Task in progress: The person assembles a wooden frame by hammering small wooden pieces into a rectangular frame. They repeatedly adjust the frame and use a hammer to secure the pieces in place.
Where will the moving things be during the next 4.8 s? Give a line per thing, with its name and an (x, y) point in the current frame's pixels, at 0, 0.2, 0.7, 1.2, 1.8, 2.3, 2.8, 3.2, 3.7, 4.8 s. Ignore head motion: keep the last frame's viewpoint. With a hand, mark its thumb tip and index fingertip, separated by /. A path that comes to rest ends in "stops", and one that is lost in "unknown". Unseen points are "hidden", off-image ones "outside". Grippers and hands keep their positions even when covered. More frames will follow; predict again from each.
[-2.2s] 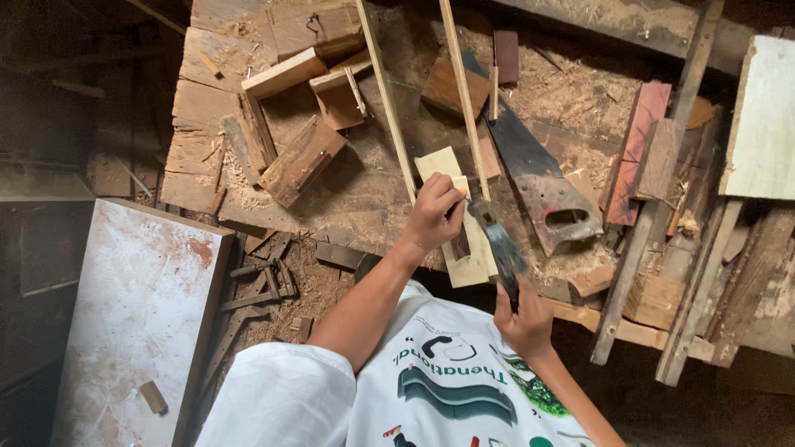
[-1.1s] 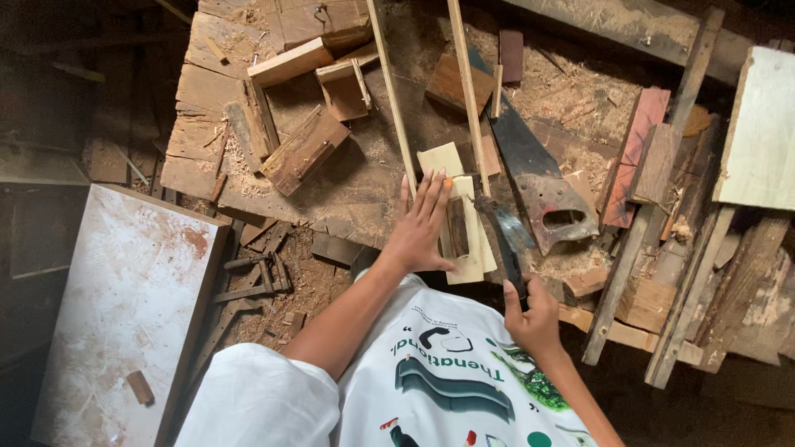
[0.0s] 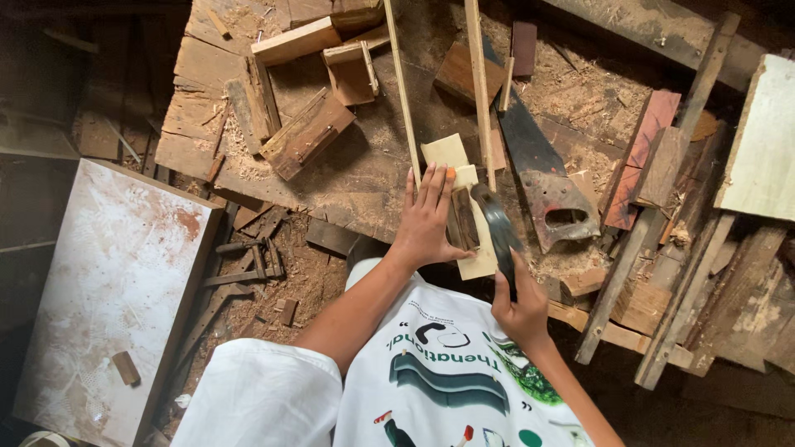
claw hammer with black handle: (502, 243) (503, 239) (510, 251) (495, 250) (484, 237) (480, 256) (486, 245) (479, 253) (508, 252) (514, 247)
left hand: (476, 259)/(448, 171) (477, 258)/(448, 172) (474, 258)/(446, 175) (474, 259)/(449, 175) (476, 255)/(450, 177) (473, 249)/(455, 176) (465, 254)/(450, 177) (465, 251)/(447, 177) (476, 268)/(448, 173) (474, 202)/(477, 194)
right hand: (500, 274)/(512, 250) (499, 274)/(512, 250) (505, 280)/(521, 263) (506, 279)/(516, 254) (504, 275)/(510, 247) (499, 281)/(503, 252) (505, 278)/(510, 250) (498, 283)/(503, 257) (513, 283)/(524, 260) (487, 273)/(504, 275)

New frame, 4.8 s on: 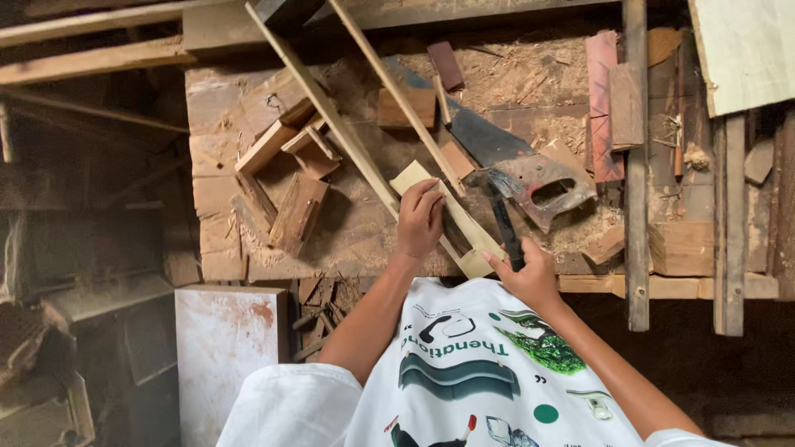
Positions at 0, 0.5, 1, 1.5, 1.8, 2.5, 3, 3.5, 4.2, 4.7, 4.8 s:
claw hammer with black handle: (504, 223) (485, 247) (469, 251) (471, 255) (480, 253) (479, 255) (506, 251) (458, 249) (470, 232) (460, 233) (458, 230)
pale slotted wooden frame with long rails: (451, 223) (441, 222) (434, 224) (433, 223) (433, 223) (432, 224) (434, 222) (423, 227) (405, 212) stops
left hand: (443, 199)/(441, 192) (433, 202)/(432, 196) (429, 206)/(429, 200) (431, 203)/(430, 199) (429, 204)/(428, 200) (432, 198)/(428, 196) (427, 198)/(422, 195) (421, 200)/(417, 197) (397, 184)/(393, 183) stops
right hand: (488, 257)/(507, 253) (483, 275)/(492, 270) (464, 278)/(471, 279) (462, 277)/(470, 275) (471, 281)/(478, 278) (470, 280)/(480, 287) (464, 280)/(493, 275) (439, 283)/(463, 271) (433, 257)/(451, 255) (431, 255)/(446, 254) (430, 255)/(445, 255)

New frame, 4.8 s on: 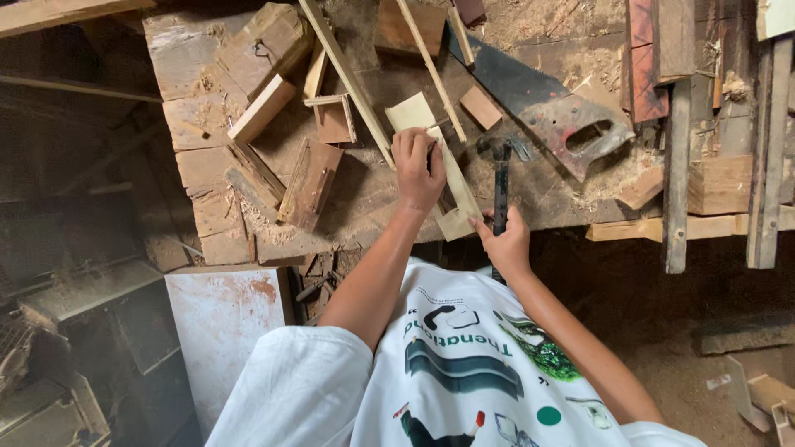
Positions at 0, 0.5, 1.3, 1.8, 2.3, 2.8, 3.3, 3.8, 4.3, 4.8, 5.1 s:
claw hammer with black handle: (501, 192) (502, 200) (506, 196) (485, 195) (501, 187) (491, 191) (484, 198) (492, 201) (493, 200) (488, 195) (491, 193)
right hand: (472, 222)/(487, 221) (473, 229)/(490, 228) (488, 222)/(495, 229) (488, 225)/(496, 227) (497, 221)/(497, 231) (489, 226)/(496, 232) (482, 227)/(491, 226) (486, 225)/(496, 227) (491, 224)/(500, 222) (492, 224)/(502, 221) (494, 222)/(502, 216)

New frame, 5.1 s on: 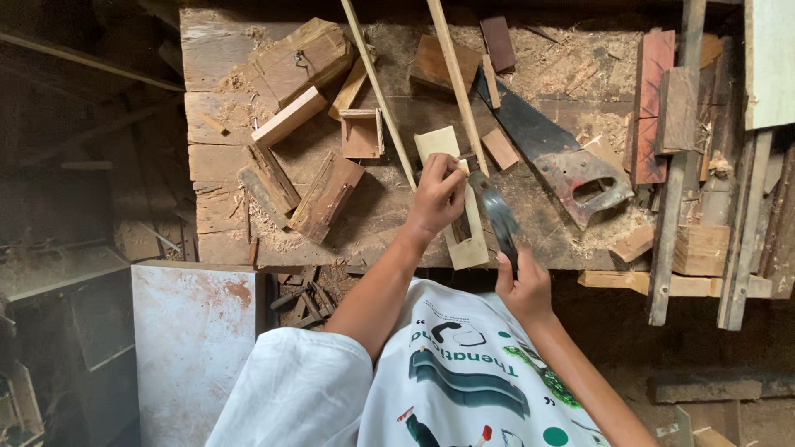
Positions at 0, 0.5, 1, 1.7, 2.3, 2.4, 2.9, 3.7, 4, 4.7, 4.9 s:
claw hammer with black handle: (502, 228) (501, 225) (502, 235) (497, 229) (506, 226) (526, 234) (519, 231) (503, 220) stops
left hand: (463, 181)/(462, 177) (461, 182)/(461, 179) (464, 180)/(461, 179) (461, 181)/(462, 175) (462, 179)/(455, 181) (465, 178)/(460, 178) (468, 264)/(448, 162) (476, 239)/(451, 158) (474, 240)/(451, 158) (474, 239)/(445, 154) (474, 239)/(445, 154)
right hand: (501, 256)/(509, 251) (505, 257)/(512, 250) (504, 258)/(518, 249) (501, 255)/(512, 248) (507, 255)/(514, 251) (518, 257)/(525, 258) (508, 265)/(518, 273) (501, 255)/(507, 253) (496, 248)/(504, 245) (503, 251)/(508, 251) (506, 251)/(520, 234)

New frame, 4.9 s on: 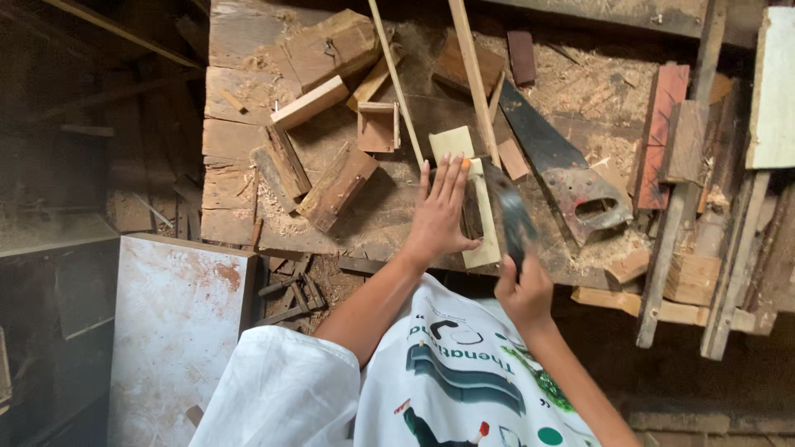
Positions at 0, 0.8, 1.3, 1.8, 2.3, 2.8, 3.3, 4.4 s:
claw hammer with black handle: (513, 227) (508, 227) (527, 236) (540, 223) (518, 254) (522, 244) (508, 237) (541, 243)
pale slotted wooden frame with long rails: (470, 201) (471, 201) (472, 200) (474, 193) (473, 194) (480, 191) (468, 193) (481, 184)
short light wooden plank: (309, 103) (309, 103) (309, 103) (309, 103) (309, 103) (309, 103) (309, 103) (349, 120)
left hand: (479, 248)/(461, 161) (478, 248)/(463, 162) (478, 249)/(462, 163) (497, 242)/(461, 157) (461, 181)/(472, 169) (484, 158)/(479, 159) (506, 143)/(495, 145) (319, 145)/(311, 134)
right hand: (512, 263)/(526, 248) (507, 260)/(523, 247) (519, 259)/(524, 253) (530, 256)/(530, 267) (518, 284)/(523, 300) (524, 275)/(533, 280) (509, 273)/(522, 286) (537, 282)/(530, 288)

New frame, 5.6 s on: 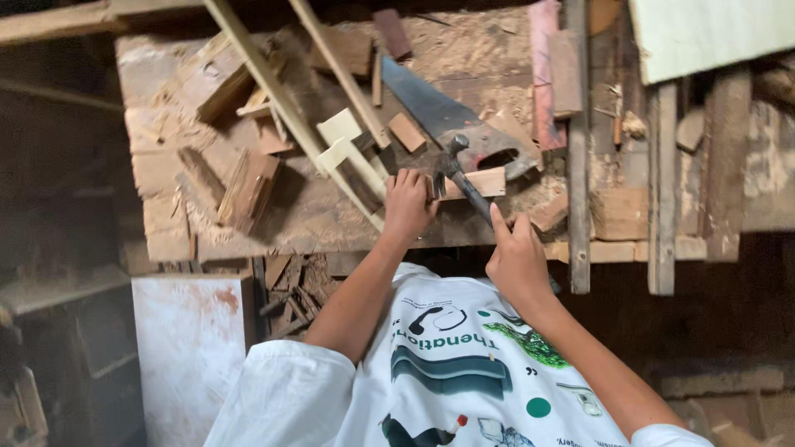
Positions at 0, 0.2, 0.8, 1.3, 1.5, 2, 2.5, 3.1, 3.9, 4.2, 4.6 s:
claw hammer with black handle: (473, 195) (469, 200) (468, 200) (461, 197) (465, 195) (447, 183) (436, 179) (433, 166) (445, 209) (446, 206) (444, 216)
short light wooden plank: (472, 185) (474, 182) (474, 183) (472, 189) (466, 194) (490, 217) (456, 209) (450, 205) (441, 205) stops
left hand: (434, 204)/(426, 185) (432, 205)/(424, 185) (435, 206)/(424, 184) (433, 216)/(422, 195) (432, 217)/(419, 197) (471, 221)/(465, 218) (518, 232)/(524, 202) (512, 238)/(529, 215) (502, 240)/(519, 207) (510, 240)/(516, 211) (508, 241)/(523, 211)
right hand: (502, 249)/(494, 208) (500, 250)/(490, 210) (504, 255)/(489, 206) (519, 259)/(480, 205) (516, 232)/(493, 212) (470, 210)/(476, 190) (456, 211)/(458, 202) (463, 216)/(456, 197) (471, 262)/(461, 234) (474, 255)/(465, 229) (454, 247)/(457, 236)

